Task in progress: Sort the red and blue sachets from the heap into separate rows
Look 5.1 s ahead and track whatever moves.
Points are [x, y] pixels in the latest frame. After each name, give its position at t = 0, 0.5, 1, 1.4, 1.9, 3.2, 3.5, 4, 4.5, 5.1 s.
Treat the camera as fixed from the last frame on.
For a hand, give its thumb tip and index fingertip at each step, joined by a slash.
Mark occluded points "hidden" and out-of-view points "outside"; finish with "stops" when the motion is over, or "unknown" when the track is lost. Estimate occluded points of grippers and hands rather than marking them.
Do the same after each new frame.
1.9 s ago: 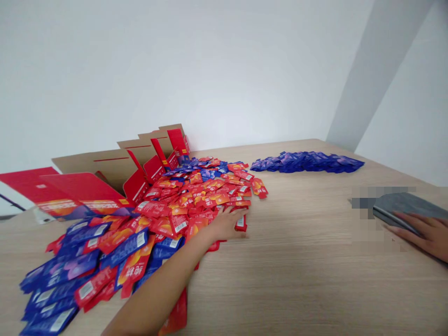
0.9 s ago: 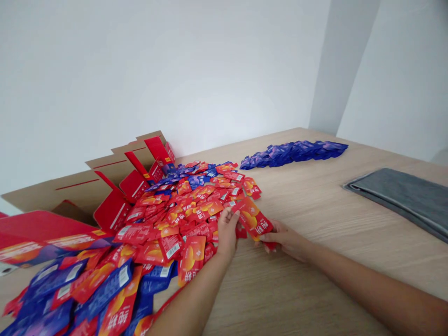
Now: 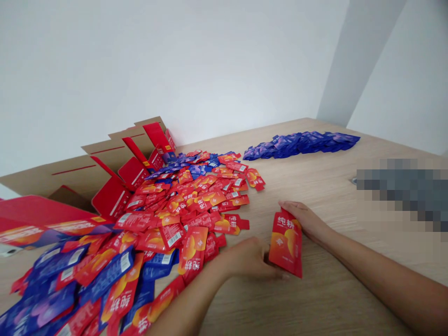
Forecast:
bunch of red sachets: [286, 243] [279, 246] [277, 251] [281, 256] [284, 253] [277, 257] [279, 265] [279, 265] [279, 265] [288, 275]
red sachet: [230, 224] [235, 223] [246, 215] [266, 234] [272, 249] [252, 262] [252, 262] [252, 262] [249, 259] [251, 245]
red sachet: hidden hidden hidden hidden hidden [247, 214] [261, 227] [268, 226] [282, 239] [301, 253]
left hand: [285, 273]/[280, 273] [229, 230]/[234, 218] [246, 217]/[247, 219] [272, 240]/[270, 231] [274, 243]/[274, 231] [232, 217]/[242, 211] [242, 221]/[261, 218] [269, 221]/[259, 216] [251, 245]/[240, 234] [254, 230]/[252, 224]
right hand: [278, 202]/[285, 212] [272, 210]/[284, 219] [272, 211]/[273, 223] [269, 212]/[281, 223] [274, 207]/[280, 218] [271, 217]/[266, 216] [268, 222]/[261, 211] [271, 221]/[268, 213] [275, 222]/[292, 236] [279, 234]/[266, 214]

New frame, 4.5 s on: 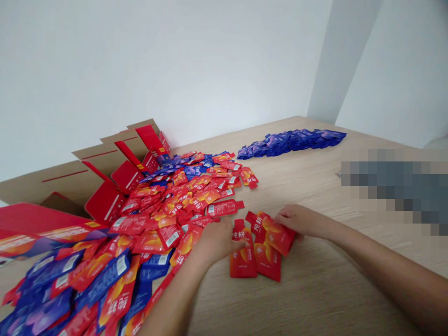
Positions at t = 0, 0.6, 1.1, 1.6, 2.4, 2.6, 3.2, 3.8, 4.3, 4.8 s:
bunch of red sachets: [268, 258] [278, 266] [272, 238] [272, 244] [269, 238] [269, 232] [270, 246] [251, 236] [243, 222] [241, 222]
red sachet: [242, 254] [244, 241] hidden hidden hidden hidden hidden hidden hidden hidden
red sachet: [274, 233] [292, 245] hidden hidden hidden hidden hidden hidden hidden hidden
red sachet: [225, 208] [225, 208] [225, 208] [225, 208] [231, 206] [229, 199] [247, 215] hidden hidden hidden
left hand: [244, 241]/[234, 231] [247, 226]/[245, 221] [266, 231]/[260, 218] [254, 216]/[257, 213] [222, 214]/[226, 204] [225, 206]/[231, 202] [253, 213]/[245, 220] [234, 203]/[241, 207] [238, 211]/[252, 211] [242, 214]/[247, 214]
right hand: [267, 218]/[283, 230] [270, 229]/[259, 211] [267, 211]/[264, 202] [257, 221]/[252, 215] [255, 224]/[253, 223] [259, 219]/[256, 216] [256, 227]/[250, 222] [254, 233]/[244, 222] [255, 188]/[254, 191] [267, 186]/[261, 186]

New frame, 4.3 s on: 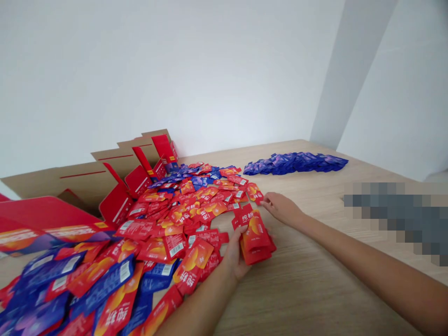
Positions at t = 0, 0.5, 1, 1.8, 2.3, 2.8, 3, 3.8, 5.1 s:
bunch of red sachets: [255, 236] [252, 236] [254, 236] [259, 241] [271, 250] [258, 230] [262, 233] [263, 241] [282, 233]
red sachet: [255, 193] [256, 195] [256, 194] [264, 232] hidden hidden hidden hidden hidden
left hand: [247, 226]/[260, 226] [250, 229]/[255, 229] [252, 230]/[256, 230] [259, 229]/[260, 227] [273, 241]/[268, 229] [264, 235]/[253, 219] [270, 245]/[262, 223] unknown
right hand: [263, 204]/[262, 207] [274, 203]/[268, 203] [263, 201]/[266, 202] [252, 209]/[255, 207] [261, 219]/[265, 213] [264, 238]/[254, 223] [266, 240]/[257, 217] [257, 247]/[256, 220] [275, 246]/[273, 226]

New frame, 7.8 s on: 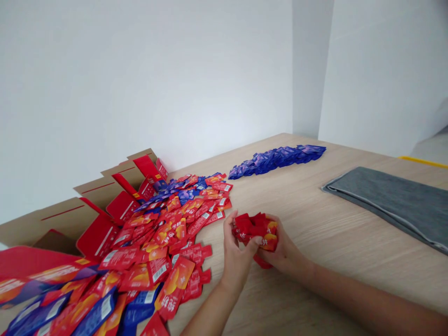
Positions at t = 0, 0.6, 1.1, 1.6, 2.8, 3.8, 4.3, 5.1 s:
bunch of red sachets: [258, 234] [257, 222] [276, 169] hidden [280, 183] [287, 183] stops
left hand: [256, 232]/[238, 214] [255, 210]/[254, 207] [253, 219]/[257, 223] stops
right hand: [253, 247]/[257, 219] [252, 226]/[255, 208] [284, 180]/[285, 163] unknown

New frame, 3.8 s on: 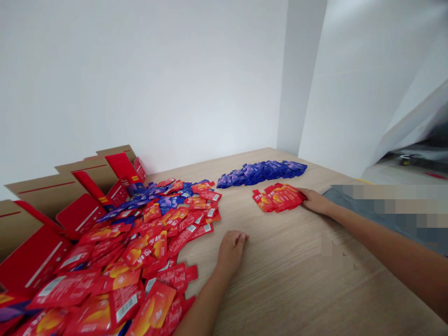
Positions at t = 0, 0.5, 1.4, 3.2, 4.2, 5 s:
bunch of red sachets: hidden hidden hidden [242, 309] [242, 271] [246, 272]
left hand: [244, 234]/[249, 240] [243, 233]/[248, 239] [243, 234]/[249, 240] [235, 290]/[230, 288] [226, 266]/[227, 267] [238, 245]/[240, 255]
right hand: [303, 200]/[293, 189] [303, 199]/[297, 192] [297, 197]/[290, 192] [245, 301]/[234, 268] [242, 260]/[238, 263] [238, 277]/[232, 261]

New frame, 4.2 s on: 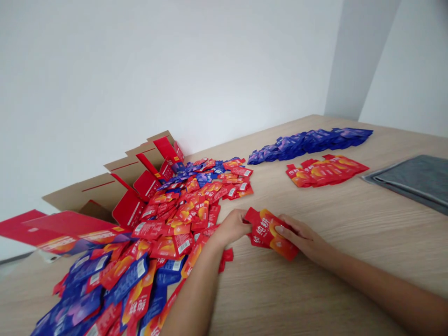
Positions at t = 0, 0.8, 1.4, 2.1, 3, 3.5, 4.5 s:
bunch of red sachets: [274, 234] [279, 235] [282, 215] [284, 212] [292, 208] [276, 219] [276, 211]
left hand: [259, 228]/[260, 229] [270, 212]/[272, 222] [233, 200]/[235, 193] [261, 213]/[260, 215] [243, 221]/[256, 212] [256, 206]/[254, 209] [275, 222]/[266, 207]
right hand: [275, 225]/[271, 228] [271, 237]/[264, 226] [279, 212]/[277, 213] [283, 208]/[276, 206] [286, 205]/[285, 193] [275, 215]/[271, 199] [280, 216]/[272, 209]

